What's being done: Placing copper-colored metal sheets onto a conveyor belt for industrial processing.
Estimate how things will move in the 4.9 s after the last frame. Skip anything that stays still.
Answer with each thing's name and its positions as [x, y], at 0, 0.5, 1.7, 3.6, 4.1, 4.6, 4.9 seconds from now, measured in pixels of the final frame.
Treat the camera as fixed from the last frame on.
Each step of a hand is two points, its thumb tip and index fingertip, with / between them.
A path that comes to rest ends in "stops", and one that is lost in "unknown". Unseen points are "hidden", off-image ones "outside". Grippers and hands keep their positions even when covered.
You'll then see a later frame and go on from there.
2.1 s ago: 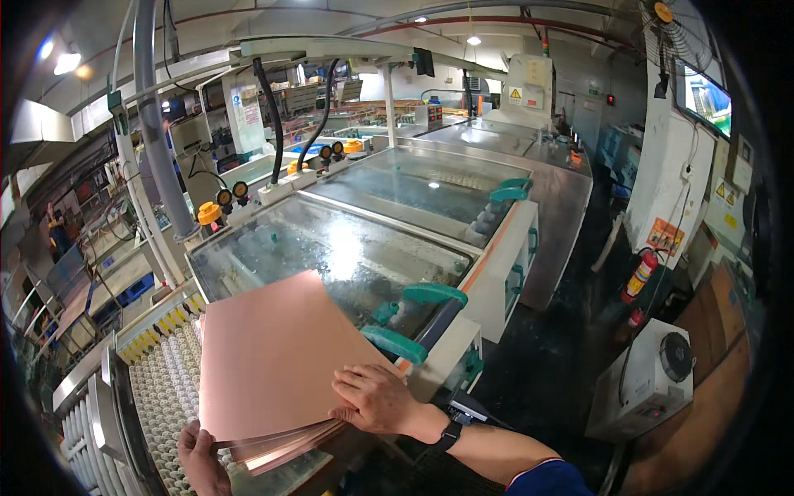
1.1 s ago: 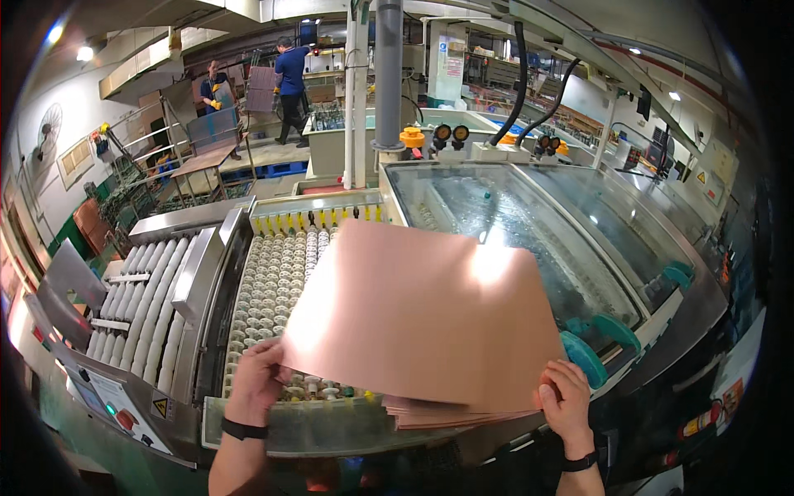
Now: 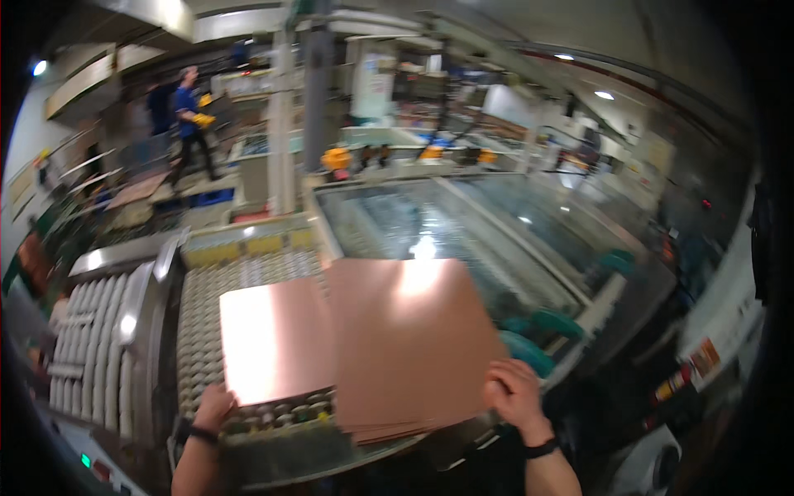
copper-colored metal sheet: [283, 340] [292, 338] [294, 337] [357, 318] stops
left hand: [231, 398]/[233, 405] [233, 394]/[232, 399] [250, 391]/[247, 391] [297, 382]/[302, 380] [306, 385]/[311, 397] [313, 390]/[311, 385] [311, 387]/[314, 389]
right hand: [491, 384]/[494, 374] [488, 383]/[491, 370] [540, 340]/[538, 340] stops

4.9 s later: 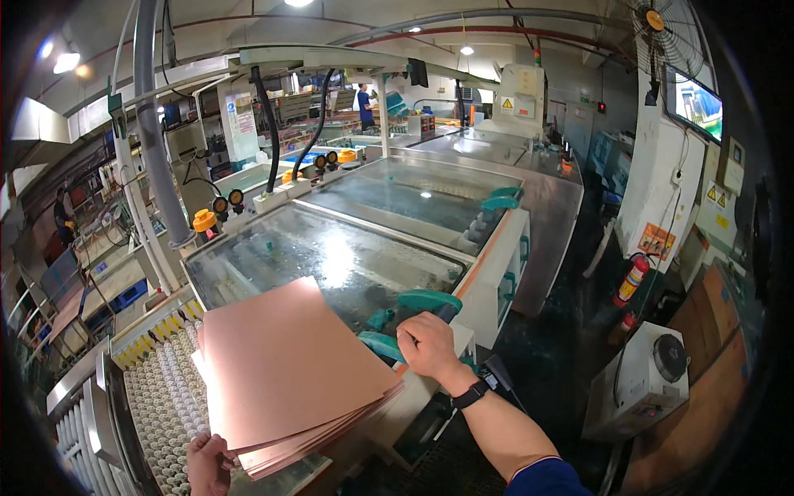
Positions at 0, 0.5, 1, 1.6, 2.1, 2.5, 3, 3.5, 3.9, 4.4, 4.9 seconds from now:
copper-colored metal sheet: [290, 362] [285, 364] [283, 368] [157, 364] [180, 394] [189, 383] [193, 381] [194, 383] [198, 376] [203, 371] [200, 370]
left hand: [218, 438]/[220, 439] [203, 440]/[204, 443] [205, 439]/[207, 437] [135, 441]/[135, 435] [171, 448]/[173, 444] [178, 439]/[179, 440] [176, 435]/[178, 438] [182, 442]/[183, 442] [194, 435]/[192, 435] [191, 427]/[192, 427] [192, 426]/[194, 423]
right hand: [403, 332]/[404, 334] [405, 331]/[406, 334] [406, 329]/[406, 332] [411, 328]/[412, 330] [428, 322]/[427, 323] [433, 323]/[432, 323] [418, 329]/[417, 330] [415, 325]/[415, 328] [429, 322]/[428, 325] [426, 325]/[425, 328] [413, 330]/[412, 331]

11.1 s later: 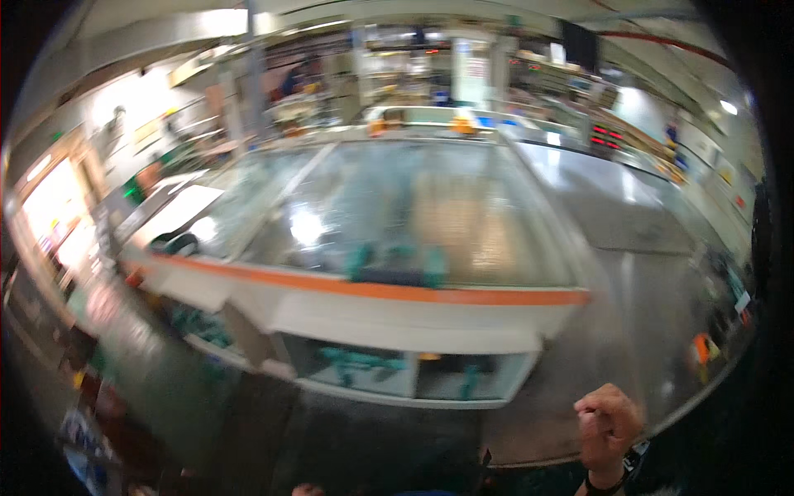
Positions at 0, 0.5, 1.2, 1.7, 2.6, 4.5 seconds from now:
copper-colored metal sheet: [176, 213] [176, 213] [176, 213] [171, 225] [174, 226] [193, 226]
right hand: [593, 405]/[591, 401] [246, 319]/[245, 311] [168, 247]/[175, 241] [191, 246]/[196, 243] [192, 247]/[195, 255] [187, 242]/[189, 250]

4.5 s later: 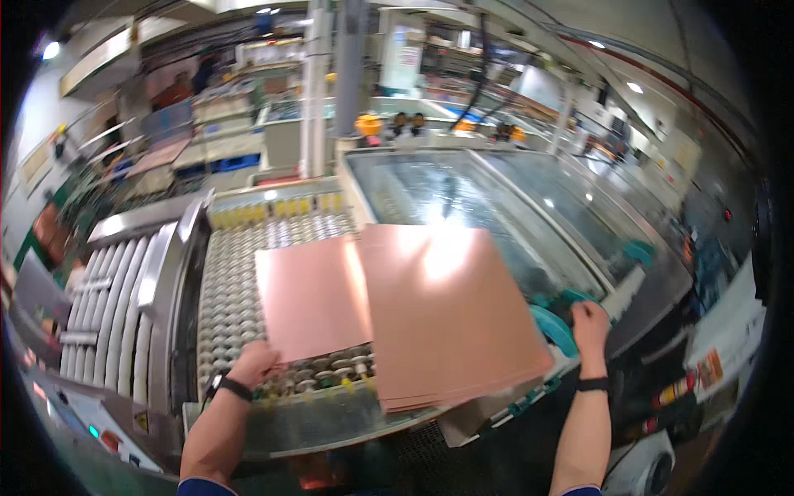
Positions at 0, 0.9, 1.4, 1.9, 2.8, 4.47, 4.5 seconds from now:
copper-colored metal sheet: [449, 312] [449, 312] [449, 312] [449, 312] [449, 312] [433, 291] [433, 292]
left hand: [268, 359]/[269, 361] [307, 348]/[309, 352] [310, 350]/[312, 352] [311, 346]/[301, 344] [310, 342]/[314, 351] [315, 356]/[309, 361] [315, 357]/[310, 362]
right hand: [571, 302]/[572, 309] [574, 300]/[575, 309] [573, 300]/[575, 310] [566, 298]/[569, 308] [557, 294]/[552, 301] [562, 297]/[557, 305] [562, 297]/[558, 305]

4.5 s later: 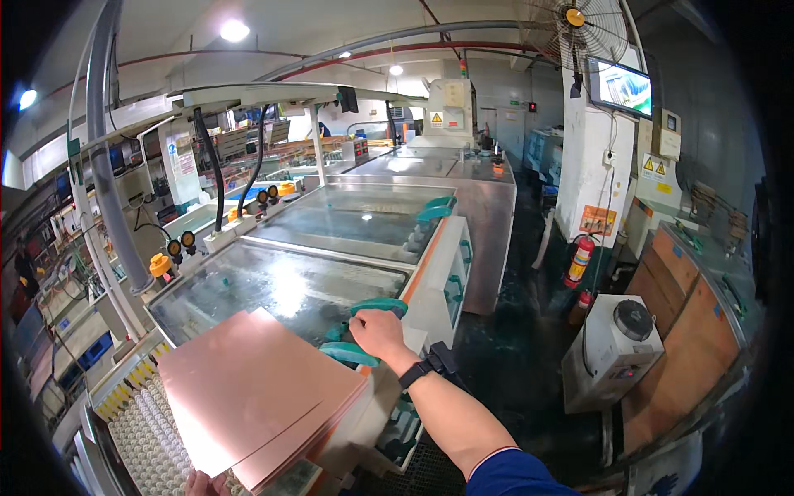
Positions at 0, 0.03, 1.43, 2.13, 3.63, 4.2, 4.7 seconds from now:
copper-colored metal sheet: [238, 388] [239, 389] [236, 393] [153, 434] [183, 407] [172, 409] [172, 409]
left hand: [204, 477]/[202, 482] [204, 477]/[202, 483] [202, 470]/[198, 468] [158, 489]/[157, 482] [190, 457]/[195, 458] [233, 474]/[227, 465] [248, 483]/[247, 481]
right hand: [353, 319]/[360, 326] [354, 319]/[360, 326] [369, 316]/[375, 321] [378, 307]/[388, 315] [376, 310]/[385, 317] [372, 312]/[384, 318] [363, 314]/[371, 319]

